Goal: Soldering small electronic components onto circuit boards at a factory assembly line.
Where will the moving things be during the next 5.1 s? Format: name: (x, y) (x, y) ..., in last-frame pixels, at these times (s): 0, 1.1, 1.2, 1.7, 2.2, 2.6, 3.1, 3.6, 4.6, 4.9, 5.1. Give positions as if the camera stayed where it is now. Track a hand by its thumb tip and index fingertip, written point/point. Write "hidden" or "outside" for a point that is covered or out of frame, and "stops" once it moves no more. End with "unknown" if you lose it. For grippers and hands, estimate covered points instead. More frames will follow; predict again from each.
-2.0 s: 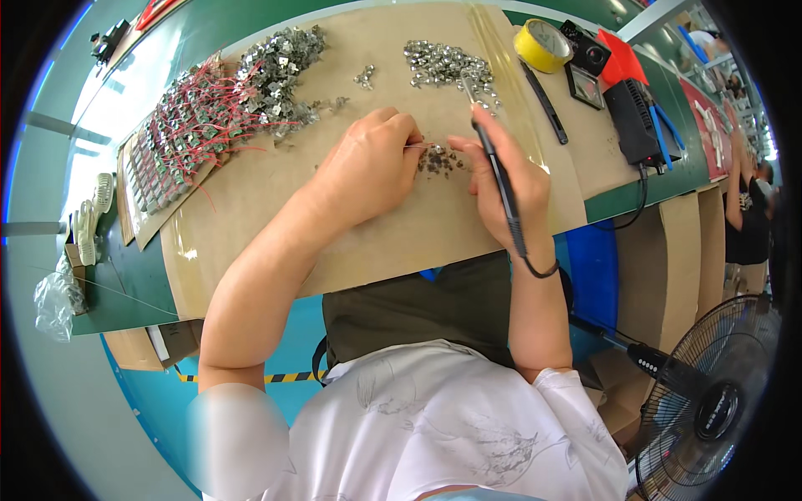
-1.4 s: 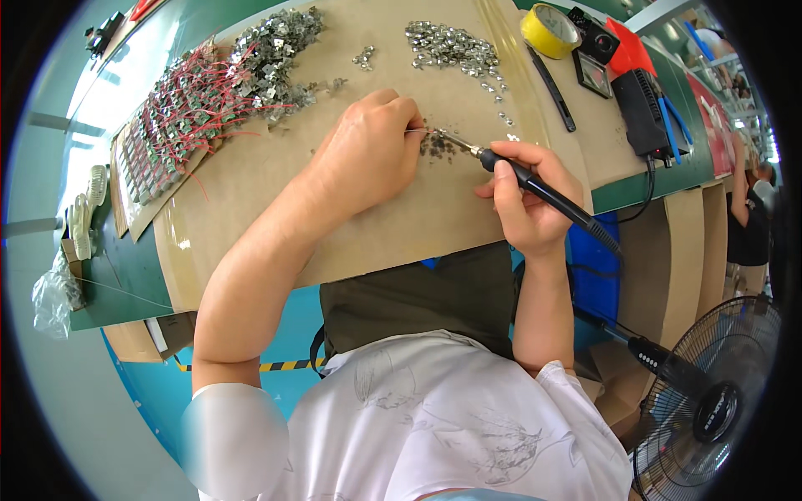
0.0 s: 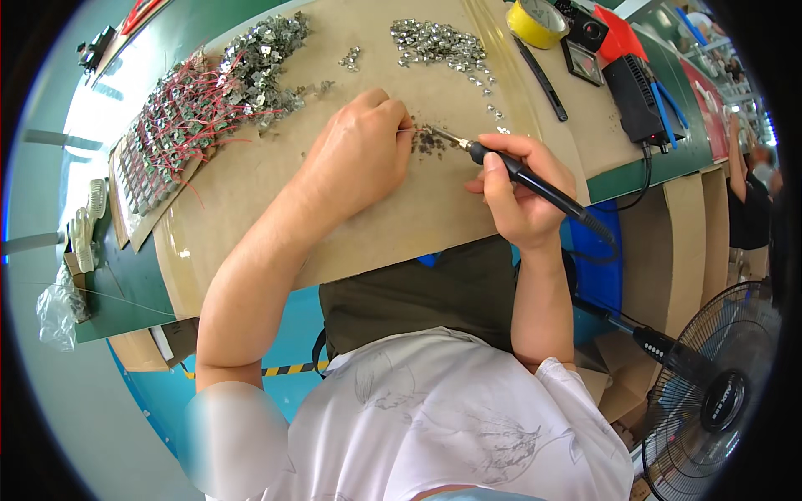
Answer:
black soldering iron: (516, 172) (366, 55) (370, 53) (479, 87) (475, 90) (459, 91) (449, 93) (457, 101) (468, 93) (468, 97) (469, 100)
small circuit board with red wires and battery: hidden hidden hidden hidden hidden hidden (350, 125) (348, 127) outside stops
left hand: (402, 132)/(398, 127) (416, 143)/(410, 133) (417, 145)/(412, 133) (411, 135)/(406, 132) (403, 134)/(398, 131) (397, 124)/(384, 117) (330, 164)/(301, 171) (313, 158)/(299, 167) (150, 191)/(147, 186) (144, 210)/(136, 199) (148, 209)/(141, 202)
right hand: (490, 154)/(484, 137) (345, 81)/(328, 59) (348, 77)/(331, 57) (453, 90)/(438, 66) (454, 86)/(438, 66) (441, 95)/(429, 75) (439, 92)/(423, 75) (424, 109)/(417, 82) (443, 105)/(429, 83) (444, 108)/(431, 86) (442, 111)/(431, 88)

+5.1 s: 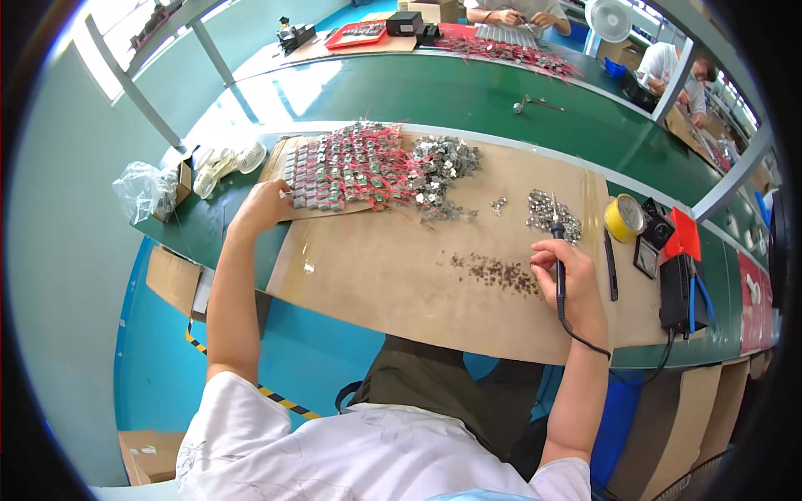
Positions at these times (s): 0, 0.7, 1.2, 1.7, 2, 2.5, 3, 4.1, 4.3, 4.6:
black soldering iron: (560, 266) (551, 267) (551, 269) (556, 266) (591, 290) (569, 321) (569, 318) (568, 317) (573, 321) (557, 330)
small circuit board with red wires and battery: hidden (471, 306) (491, 318) stops
left hand: (289, 200)/(286, 190) (416, 285)/(426, 270) (486, 263)/(479, 253) (498, 245)/(493, 241) (505, 254)/(501, 250) (506, 262)/(501, 256) (505, 263)/(500, 257) (507, 264)/(504, 259) (508, 260)/(505, 258) (508, 227)/(506, 230)
right hand: (540, 267)/(540, 248) (535, 268)/(531, 252) (533, 272)/(530, 255) (537, 267)/(534, 247) (573, 282)/(583, 254) (559, 307)/(560, 294) (558, 304)/(558, 290) (557, 302)/(558, 287) (563, 306)/(564, 292) (528, 318)/(536, 303)

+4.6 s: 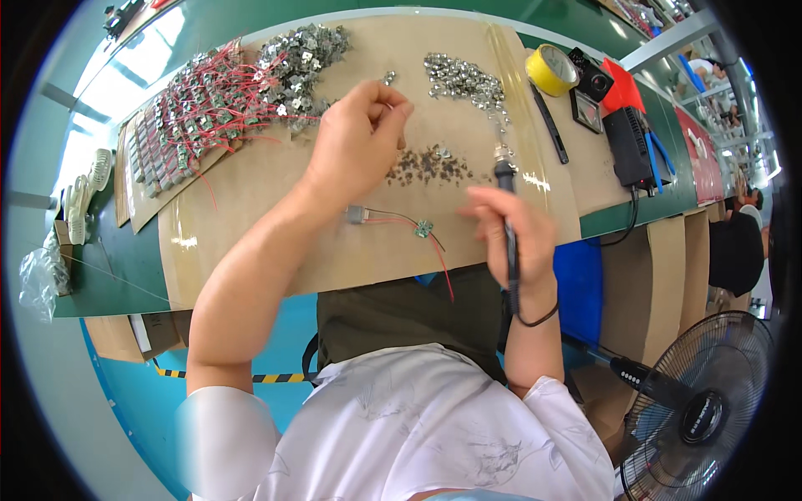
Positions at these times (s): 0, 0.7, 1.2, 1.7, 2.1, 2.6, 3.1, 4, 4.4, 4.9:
black soldering iron: (509, 219) (474, 216) (478, 211) (487, 213) (515, 212) (514, 212) (509, 211) (528, 210) (551, 191) (497, 192)
small circuit board with red wires and battery: (424, 229) (429, 208) (432, 193) (410, 178) (422, 187) stops
left hand: (403, 109)/(402, 114) (420, 220)/(429, 201) (421, 195)/(421, 185) (409, 159)/(403, 154) stops
right hand: (467, 214)/(472, 193) (443, 213)/(445, 181) (445, 201)/(451, 179) (452, 207)/(458, 180) (499, 197)/(494, 178) (497, 197)/(493, 177) (490, 196)/(489, 177) (511, 195)/(510, 172) (529, 168)/(535, 147) (479, 175)/(477, 156)

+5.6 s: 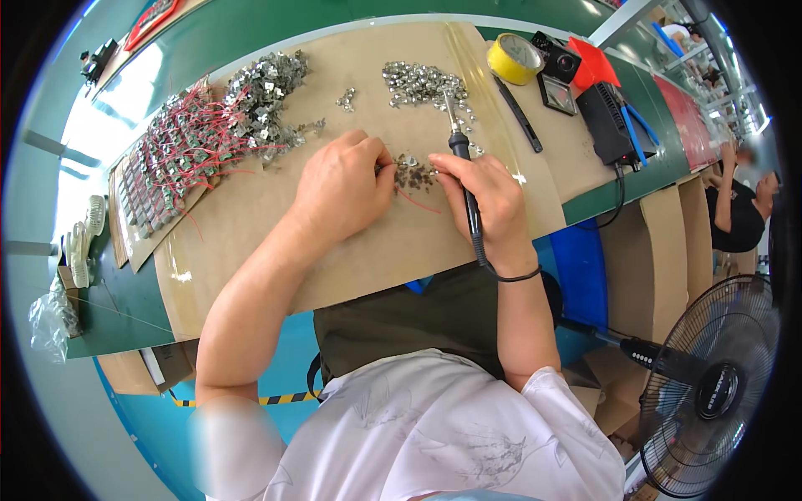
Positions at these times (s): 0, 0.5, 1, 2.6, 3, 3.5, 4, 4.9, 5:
black soldering iron: (467, 190) (465, 191) (467, 193) (510, 223) (507, 227) (514, 226) stops
small circuit board with red wires and battery: (400, 190) (398, 195) (356, 166) hidden hidden hidden hidden hidden hidden
left hand: (385, 168)/(378, 168) (387, 174)/(380, 170) (365, 160)/(358, 152) (411, 176)/(405, 173) (411, 176)/(405, 174) (413, 177)/(406, 175) (401, 180)/(399, 171) (406, 180)/(399, 175) (408, 181)/(401, 175)
right hand: (447, 175)/(439, 159) (447, 181)/(441, 163) (446, 178)/(441, 159) (491, 204)/(485, 194) stops

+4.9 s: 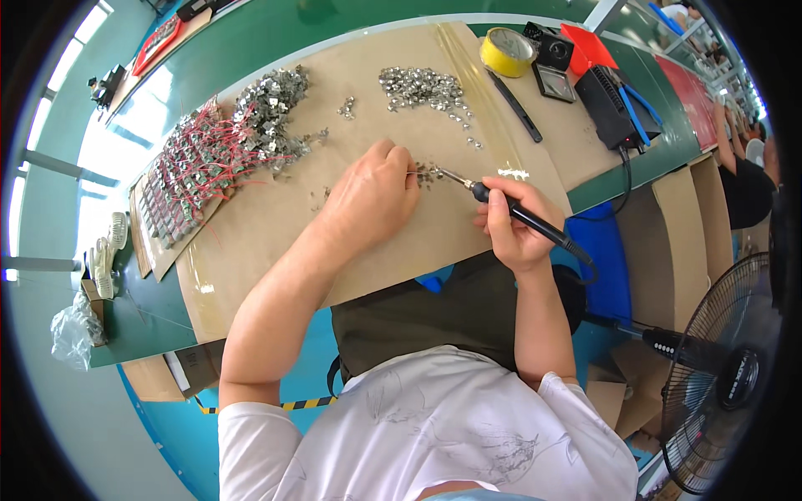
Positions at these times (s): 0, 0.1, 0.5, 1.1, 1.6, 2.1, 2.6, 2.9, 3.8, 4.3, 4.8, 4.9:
black soldering iron: (514, 208) (515, 210) (511, 212) (511, 211) (516, 204) (413, 94) (335, 119) (408, 96) (427, 136) (444, 136) (447, 134) (466, 120)
small circuit board with red wires and battery: hidden hidden hidden hidden hidden hidden hidden hidden (363, 171) (358, 179) (358, 174) (357, 155)
small square metal contact: (436, 172) (436, 172) (436, 172) (436, 172) (433, 170) hidden hidden hidden hidden (388, 158) (382, 154) (381, 136)
left hand: (410, 178)/(404, 174) (412, 179)/(406, 174) (417, 175)/(411, 172) (418, 175)/(411, 171) (410, 181)/(411, 170) (422, 187)/(418, 176) (418, 181)/(411, 168) (419, 180)/(413, 174) (382, 171)/(372, 163) (344, 203)/(327, 205) (335, 195)/(322, 199) (329, 175)/(317, 181)
right hand: (495, 190)/(489, 180) (494, 190)/(489, 181) (491, 191)/(486, 183) (491, 193)/(486, 182) (498, 187)/(491, 174) (375, 110)/(365, 90) (337, 138)/(320, 117) (393, 116)/(377, 94) (415, 136)/(404, 119) (428, 151)/(411, 128) (425, 150)/(409, 126) (433, 136)/(422, 109)

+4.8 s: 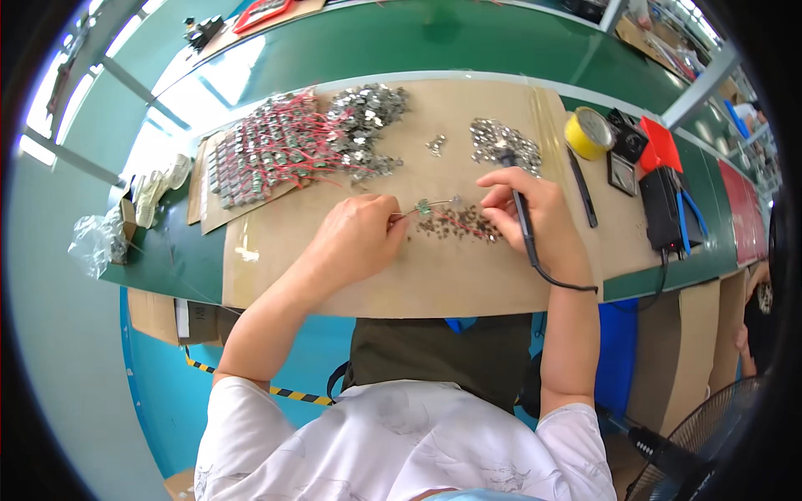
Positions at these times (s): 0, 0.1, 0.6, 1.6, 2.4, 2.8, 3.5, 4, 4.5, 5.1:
black soldering iron: (518, 200) (538, 193) (521, 199) (517, 201) (510, 205) (515, 209) (541, 262) stops
small circuit board with red wires and battery: (424, 207) (428, 190) (423, 39) (455, 38) (455, 38) (455, 38) hidden hidden hidden hidden
small square metal contact: (456, 200) (461, 184) (452, 30) (484, 35) (484, 35) hidden hidden hidden hidden hidden
left hand: (402, 222)/(389, 221) (403, 203)/(390, 204) (415, 92)/(415, 84) (223, 194)/(221, 187) (383, 268)/(387, 247) (441, 186)/(440, 179) (449, 202)/(444, 200) (456, 209)/(451, 204) stops
right hand: (494, 209)/(488, 183) (504, 198)/(504, 171) (500, 206)/(494, 186) (499, 210)/(493, 189) (489, 210)/(482, 193) (505, 207)/(496, 176) (529, 244)/(524, 231) (528, 239)/(525, 229) stops

